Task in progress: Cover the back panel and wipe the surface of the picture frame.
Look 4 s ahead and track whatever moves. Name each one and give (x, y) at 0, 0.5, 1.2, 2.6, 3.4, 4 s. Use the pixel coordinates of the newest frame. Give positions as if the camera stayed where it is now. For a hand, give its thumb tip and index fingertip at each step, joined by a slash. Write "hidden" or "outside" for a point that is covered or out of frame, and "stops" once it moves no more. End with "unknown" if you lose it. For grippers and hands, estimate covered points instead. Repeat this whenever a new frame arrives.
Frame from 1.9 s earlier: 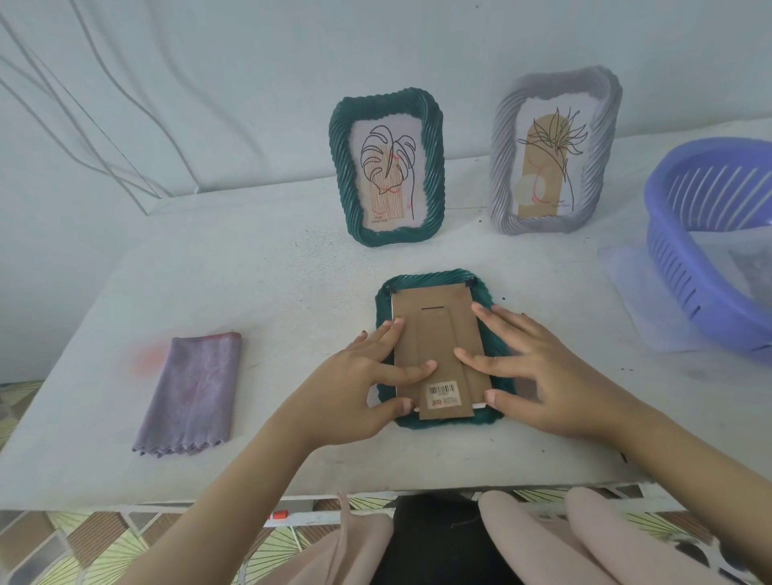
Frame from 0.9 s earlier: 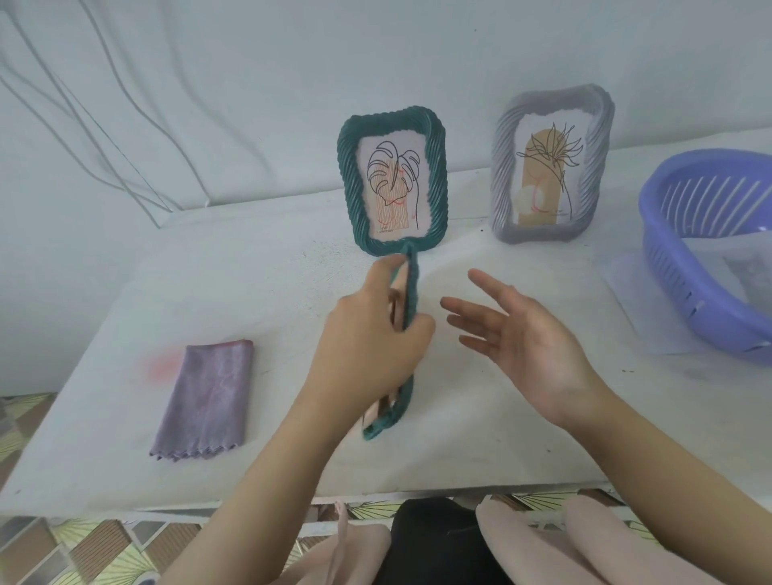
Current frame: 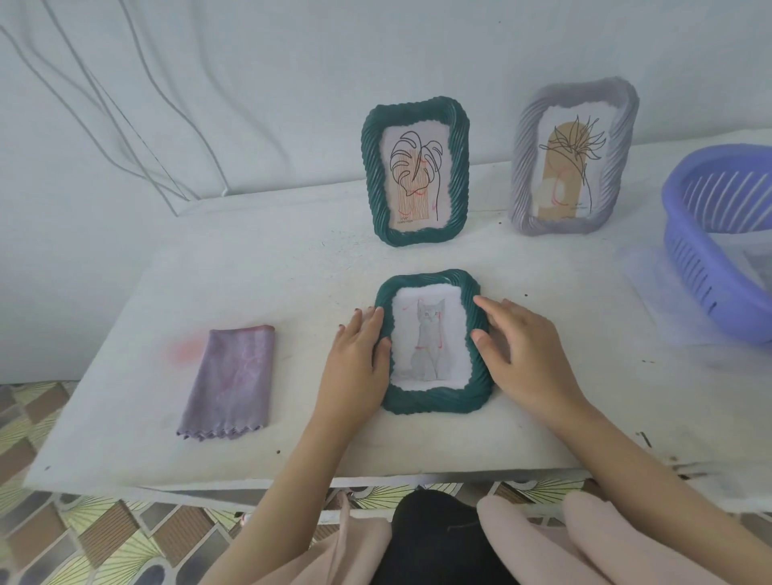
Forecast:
purple cloth: (230, 381) (230, 381) (255, 389) (426, 307) (414, 330) (415, 343)
left hand: (379, 334)/(378, 301) (288, 340)/(301, 309) (239, 373)/(233, 345) (399, 401)/(384, 313) stops
right hand: (475, 330)/(476, 300) (475, 332)/(471, 299) (478, 333)/(472, 300) (413, 335)/(413, 290) (407, 359)/(395, 335) (410, 374)/(397, 350)

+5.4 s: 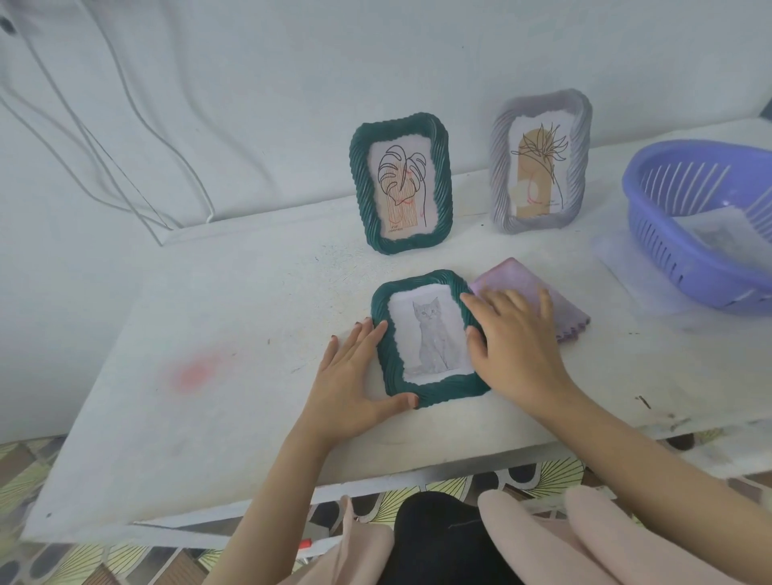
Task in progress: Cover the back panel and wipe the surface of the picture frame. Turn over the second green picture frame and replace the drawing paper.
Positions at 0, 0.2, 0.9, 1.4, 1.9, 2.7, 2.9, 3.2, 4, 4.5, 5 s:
green picture frame with cat drawing: (431, 338) (429, 337) (415, 317) (375, 307) (321, 277) (276, 214) stops
green rope-textured picture frame: (402, 183) (402, 183) (402, 183) (402, 183) (402, 183) (402, 183) (402, 183) (402, 183) (402, 183) (405, 180) (426, 200)
monstera leaf drawing paper: (403, 186) (403, 186) (403, 186) (403, 186) (403, 186) (403, 186) (403, 186) (403, 186) (403, 186) (405, 184) (424, 203)
left hand: (419, 395)/(387, 314) (421, 396)/(386, 315) (364, 351)/(365, 309) (324, 355)/(318, 291) (273, 326)/(239, 239) (235, 249)/(215, 172) (235, 246)/(213, 169) (238, 250)/(217, 172) (234, 245)/(214, 170) (370, 217)/(357, 147) (377, 226)/(360, 163)
right hand: (476, 328)/(473, 301) (477, 333)/(481, 308) (453, 325)/(457, 264) (418, 258)/(425, 202) (355, 221)/(334, 174) (296, 176)/(279, 138) (296, 179)/(278, 135) (305, 193)/(287, 139) (327, 194)/(306, 146) (443, 194)/(449, 146) (471, 196)/(498, 145)

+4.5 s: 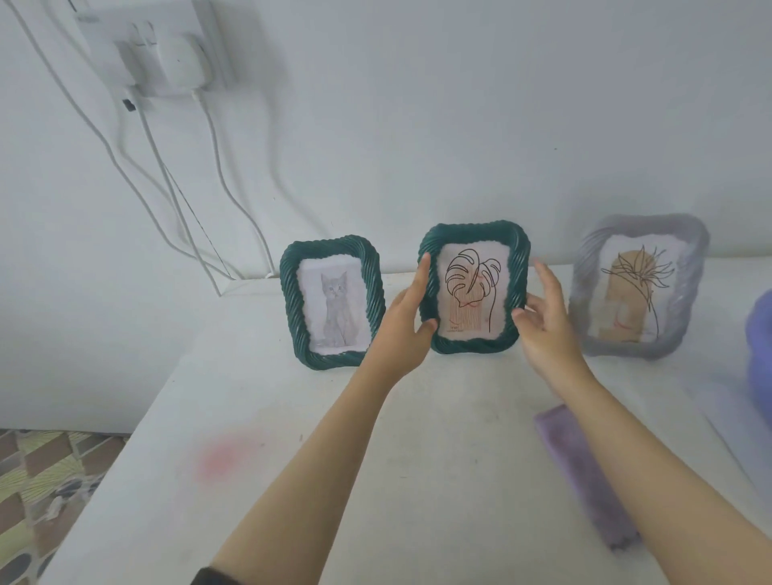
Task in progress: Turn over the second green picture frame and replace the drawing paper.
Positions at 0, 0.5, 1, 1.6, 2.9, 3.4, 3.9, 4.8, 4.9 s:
green rope-textured picture frame: (474, 287) (498, 325) (491, 375) (471, 429) (462, 473) (462, 473) (459, 471) (458, 477) (458, 478)
brown cardboard back panel: hidden hidden (492, 352) (470, 429) (455, 473) stops
monstera leaf drawing paper: (473, 289) (495, 325) hidden hidden hidden hidden hidden hidden hidden
left hand: (430, 322)/(428, 251) (438, 344)/(430, 272) (455, 325)/(448, 272) (404, 380)/(417, 339) (458, 521)/(413, 391) (456, 522)/(412, 390) (456, 516)/(417, 379) (443, 570)/(429, 507) (442, 567)/(430, 525)
right hand: (515, 309)/(530, 258) (554, 335)/(595, 284) (492, 389)/(515, 332) (521, 416)/(522, 366) (462, 501)/(484, 385) (468, 501)/(478, 387) (460, 495)/(472, 383) (510, 580)/(500, 510) (514, 578)/(500, 523)

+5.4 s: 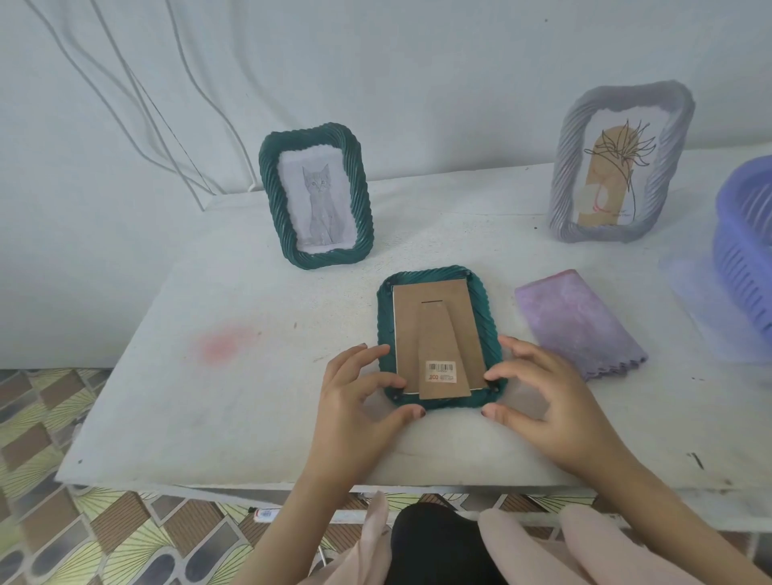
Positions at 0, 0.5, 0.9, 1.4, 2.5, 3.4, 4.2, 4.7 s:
brown cardboard back panel: (438, 338) (438, 338) (438, 338) (438, 338) (437, 328) (318, 338) (328, 341) (328, 341)
monstera leaf drawing paper: hidden hidden hidden hidden hidden (437, 337) (437, 336) (467, 312)
left hand: (420, 406)/(411, 385) (418, 407)/(415, 410) (419, 383)/(412, 376) (445, 394)/(405, 315) (444, 390)/(444, 330) (309, 375)/(315, 334) (416, 390)/(396, 316) (434, 350)/(430, 305)
right hand: (487, 409)/(484, 376) (484, 409)/(480, 392) (489, 384)/(470, 351) (471, 350)/(471, 303) (479, 343)/(468, 310) (480, 344)/(466, 321) (449, 351)/(469, 305) (491, 321)/(491, 304)

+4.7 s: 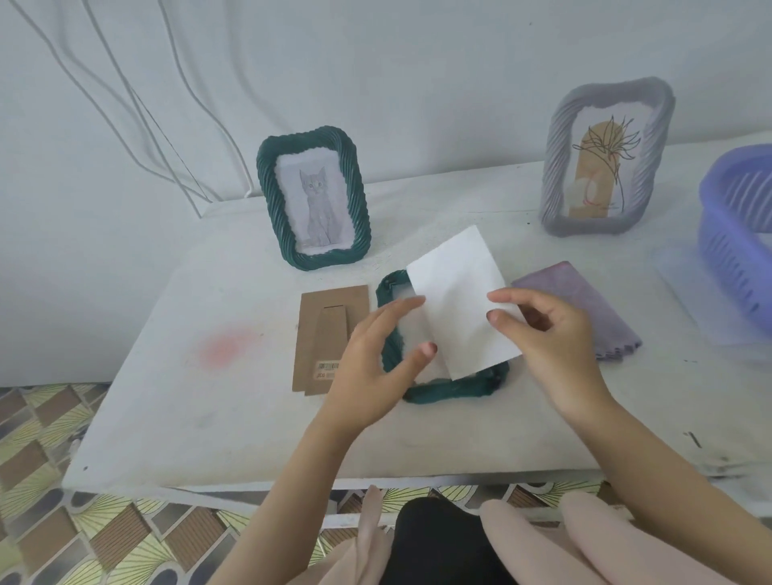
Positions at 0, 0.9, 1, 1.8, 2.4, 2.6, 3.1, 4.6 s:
monstera leaf drawing paper: (466, 303) (642, 285) (663, 288) (704, 296) (704, 310) stops
white paper with gray sketch: hidden outside outside outside outside outside outside (561, 294)
purple plastic basket: (741, 232) (741, 232) outside outside outside stops
left hand: (435, 341)/(430, 298) (604, 292)/(614, 264) (628, 292)/(636, 265) (699, 302)/(686, 272) outside/(768, 202) outside outside (513, 288)/(531, 265)
right hand: (489, 312)/(488, 295) outside outside outside outside outside outside (584, 308)/(585, 292)

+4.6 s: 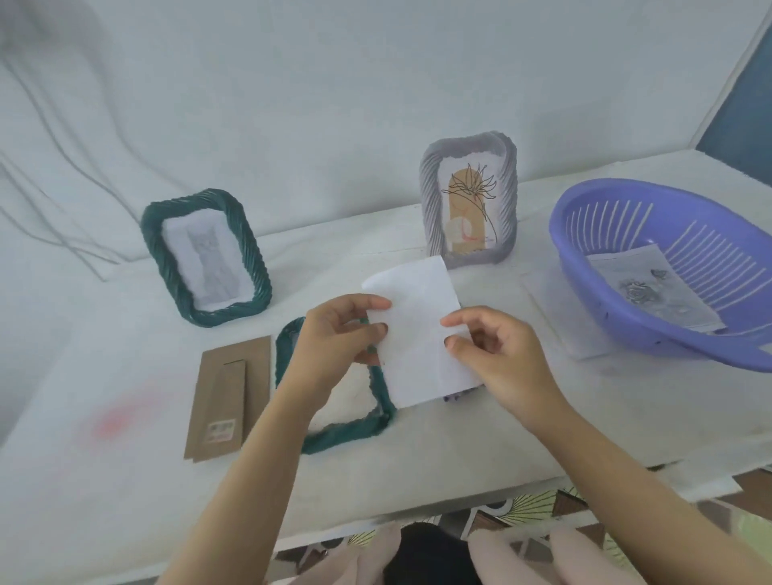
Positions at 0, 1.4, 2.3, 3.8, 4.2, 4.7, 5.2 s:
brown cardboard back panel: (227, 397) (227, 397) (234, 396) (322, 363) (333, 371) stops
white paper with gray sketch: (422, 330) (331, 374) (328, 373) (328, 373) hidden hidden hidden
left hand: (380, 329)/(390, 307) (303, 373)/(293, 347) (232, 400)/(197, 371) (307, 362)/(294, 339) (317, 366)/(302, 346) (316, 365)/(301, 347) (323, 390)/(305, 347)
right hand: (445, 341)/(440, 327) (363, 361)/(355, 338) (359, 363)/(355, 350) (352, 351)/(353, 320) (363, 360)/(356, 334) stops

